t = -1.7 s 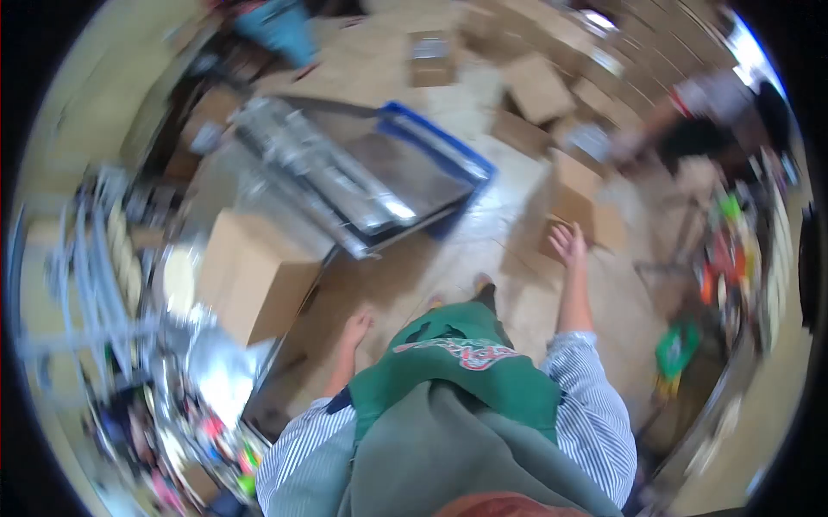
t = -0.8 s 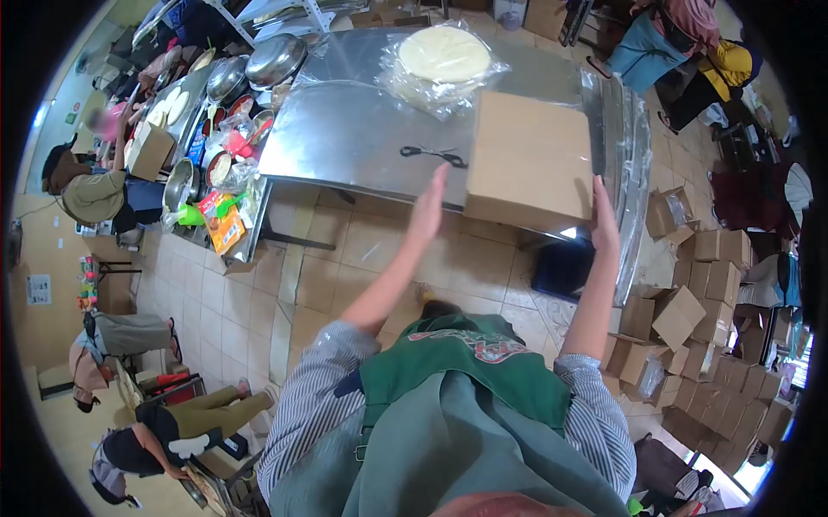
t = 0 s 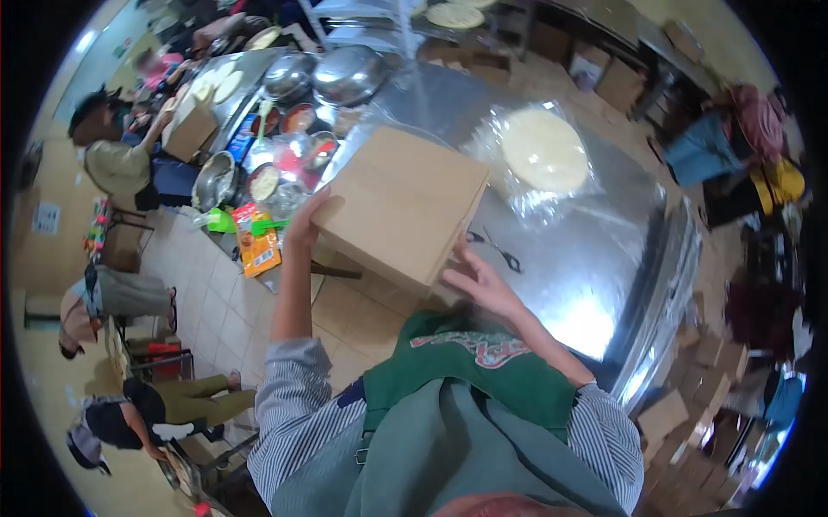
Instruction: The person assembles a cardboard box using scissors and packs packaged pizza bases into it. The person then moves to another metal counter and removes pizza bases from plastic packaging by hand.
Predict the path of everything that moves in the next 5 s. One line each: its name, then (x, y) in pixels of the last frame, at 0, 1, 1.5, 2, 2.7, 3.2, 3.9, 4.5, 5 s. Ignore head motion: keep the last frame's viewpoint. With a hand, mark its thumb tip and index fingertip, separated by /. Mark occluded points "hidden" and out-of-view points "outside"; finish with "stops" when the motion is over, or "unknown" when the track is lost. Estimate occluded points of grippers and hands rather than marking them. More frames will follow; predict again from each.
cardboard box of pizza bases: (401, 207) (393, 174) stops
black-handled scissors: (493, 247) (499, 250) (439, 209) (433, 172) (402, 177) (423, 163) (397, 124) (393, 131) (398, 136)
left hand: (326, 194)/(335, 186) (327, 150)/(337, 138) (403, 170)/(409, 165) (374, 183)/(381, 179) (369, 166)/(391, 158) (392, 177)/(397, 157) (395, 233)/(375, 182) (407, 229)/(378, 180) (410, 229)/(378, 180)
right hand: (446, 276)/(459, 232) (484, 234)/(492, 223) (433, 212)/(430, 203) (453, 184)/(443, 180) (395, 203)/(401, 187) (409, 168)/(403, 172) (395, 123)/(398, 120) (391, 133)/(394, 132) (398, 150)/(402, 143)

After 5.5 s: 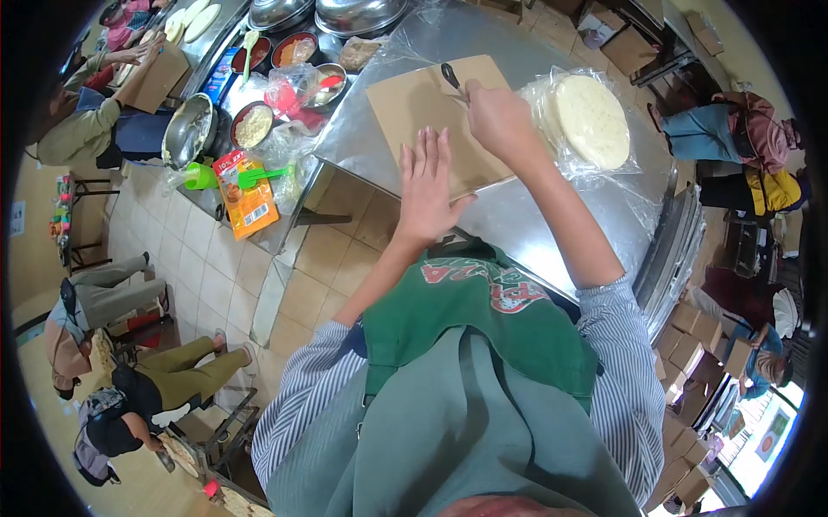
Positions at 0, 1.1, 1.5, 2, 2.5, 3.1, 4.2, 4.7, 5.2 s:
black-handled scissors: (459, 92) (489, 87) (495, 89) (497, 91) (496, 91) (494, 118) (549, 162) (552, 155) (555, 168)
left hand: (473, 196)/(441, 133) (452, 118)/(462, 107) (474, 143)/(468, 130) (468, 155)/(464, 127) (356, 200)/(385, 163) (408, 211)/(415, 152) (468, 121)/(466, 130) (475, 122)/(469, 132) (485, 111)/(484, 118)
right hand: (475, 100)/(475, 96) (470, 121)/(499, 105) (488, 122)/(501, 107) (480, 121)/(501, 107) (473, 115)/(501, 108) (504, 141)/(513, 109) (545, 181)/(553, 153) (539, 185)/(558, 155) (551, 191)/(556, 164)

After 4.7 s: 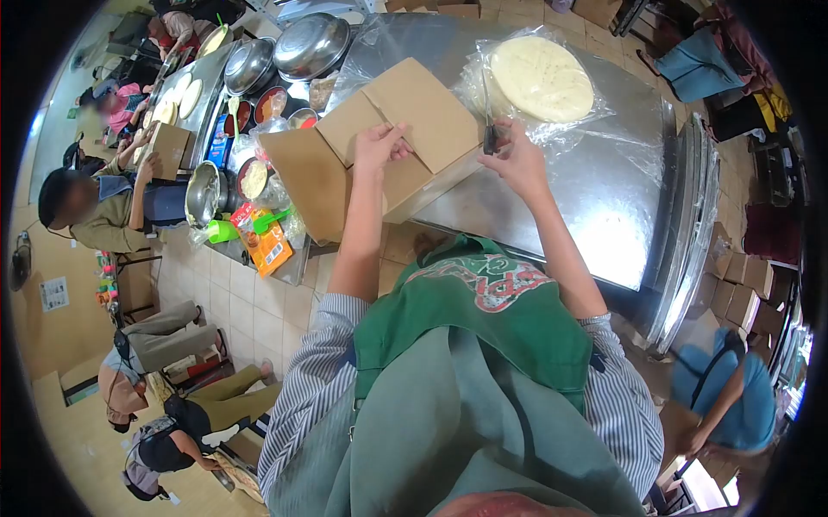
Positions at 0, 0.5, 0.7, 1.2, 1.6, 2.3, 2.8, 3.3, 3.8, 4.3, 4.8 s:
black-handled scissors: (489, 127) (495, 138) (495, 147) (502, 185) (496, 183) (540, 158) (546, 198) (528, 183) (494, 155) (505, 149) (492, 157)
left hand: (405, 123)/(406, 134) (413, 110)/(416, 116) (412, 109)/(417, 115) (411, 111)/(416, 116) (411, 112)/(416, 115) (419, 108)/(418, 108) (397, 162)/(400, 139) (396, 159)/(392, 141) stops
right hand: (485, 161)/(497, 124) (495, 162)/(499, 134) (496, 167)/(494, 142) (520, 210)/(516, 181) (514, 206)/(509, 180) (537, 175)/(539, 149) (551, 226)/(548, 194) (546, 189)/(523, 163) (529, 150)/(508, 146) (537, 152)/(508, 138) (527, 155)/(500, 151)

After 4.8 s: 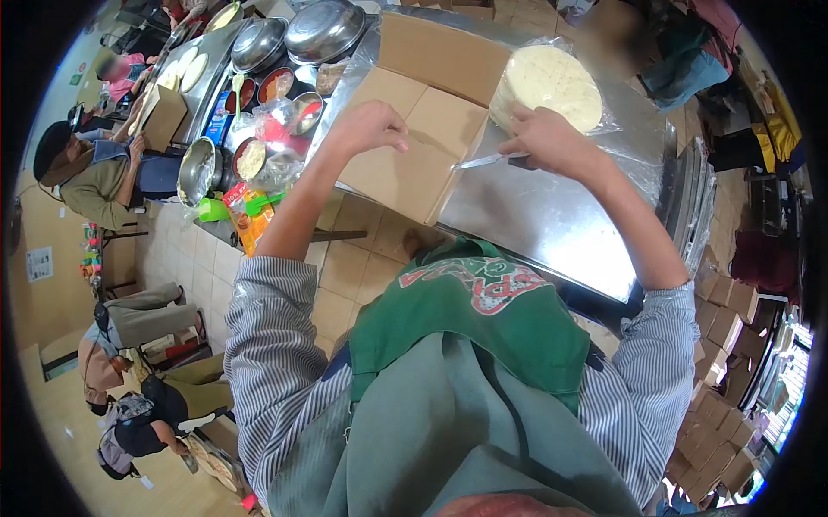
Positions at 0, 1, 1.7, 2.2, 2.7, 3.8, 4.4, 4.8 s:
cardboard box of pizza bases: (414, 140) (407, 134) (400, 127) (425, 129) (400, 124) (413, 129) hidden hidden
black-handled scissors: (502, 158) (566, 195) hidden hidden (568, 198) stops
plastic-wrapped pack of pizza bases: hidden hidden (426, 130) (426, 130) (401, 124) (416, 135) hidden hidden
left hand: (402, 147)/(398, 131) (397, 261)/(393, 219) (384, 162)/(344, 120) (383, 156)/(372, 99) (287, 124)/(308, 121) (310, 126)/(314, 120) unknown
right hand: (536, 160)/(510, 153) (574, 219)/(578, 208) (435, 132)/(449, 116) (528, 170)/(538, 156) (467, 96)/(476, 75) (411, 108)/(442, 118) (555, 211)/(556, 174) (601, 286)/(599, 272)

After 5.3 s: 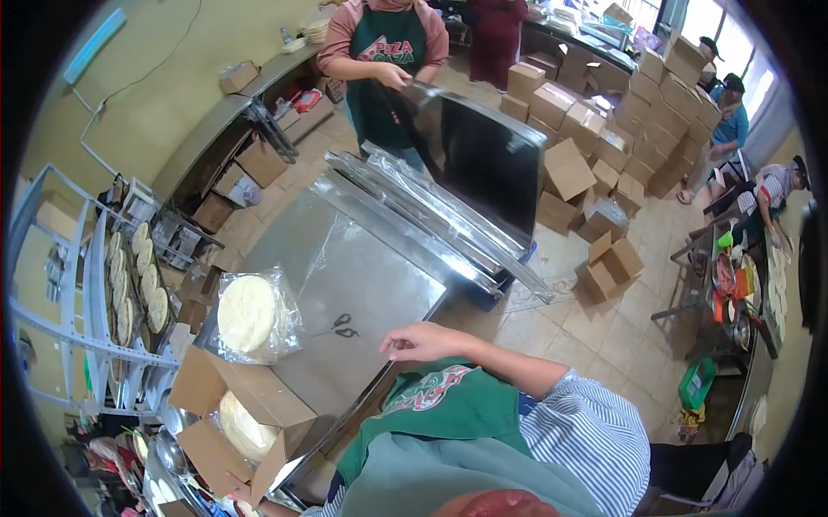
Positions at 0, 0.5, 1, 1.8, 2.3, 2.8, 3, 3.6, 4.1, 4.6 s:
right hand: (393, 358)/(385, 350) (382, 374)/(374, 362) (358, 381)/(349, 368) (214, 416)/(201, 401) (261, 425)/(233, 411) (273, 415)/(252, 396) (256, 404)/(243, 389) (249, 420)/(249, 401) (237, 422)/(246, 391) (230, 428)/(220, 396)

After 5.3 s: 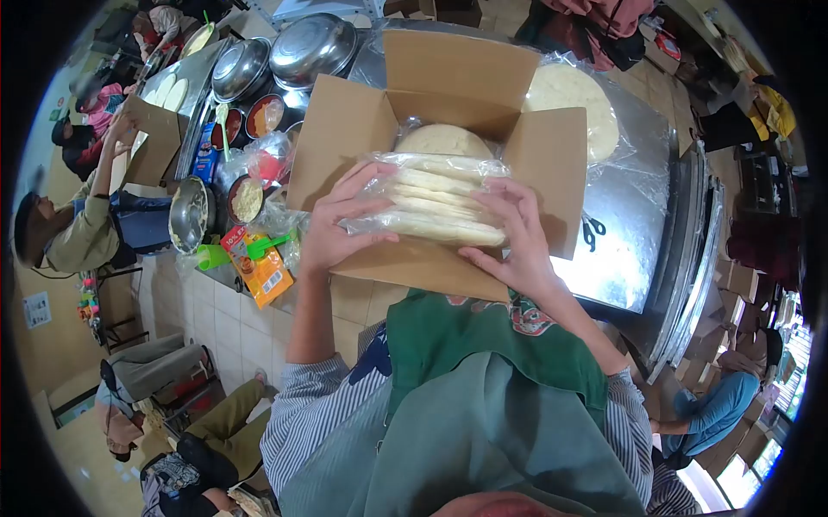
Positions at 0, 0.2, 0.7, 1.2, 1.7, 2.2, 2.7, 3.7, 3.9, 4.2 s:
cardboard box of pizza bases: (442, 162) (442, 162) (442, 162) (442, 162) (442, 162) (442, 162) (478, 169) (569, 267) (663, 356) (633, 470)
black-handled scissors: (590, 226) (590, 226) (590, 226) (590, 226) (590, 226) (590, 226) (590, 220) (556, 390) (536, 428) (500, 457)
plastic-wrapped pack of pizza bases: (437, 211) (435, 214) (428, 208) (406, 191) (625, 75) (595, 101) (589, 109) stops
plastic-wrapped pack of pizza bases: (442, 164) (438, 165) (423, 165) (451, 127) (441, 148) (450, 154) (473, 174) (507, 308) (624, 373) (631, 463)
left hand: (394, 241)/(395, 205) (393, 253)/(394, 220) (336, 192)/(363, 142) (417, 130)/(424, 93) (376, 116)/(372, 73) (440, 119)/(436, 89) (394, 121)/(391, 74) (375, 386)/(359, 313) (476, 483)/(472, 432) (642, 459)/(642, 441)
right hand: (467, 254)/(478, 193) (465, 259)/(473, 187) (465, 249)/(469, 190) (449, 225)/(462, 174) (664, 104)/(652, 96) (626, 119)/(617, 120) (592, 217)/(619, 207) (557, 401)/(561, 398) (543, 436)/(537, 435) (508, 464)/(502, 462)

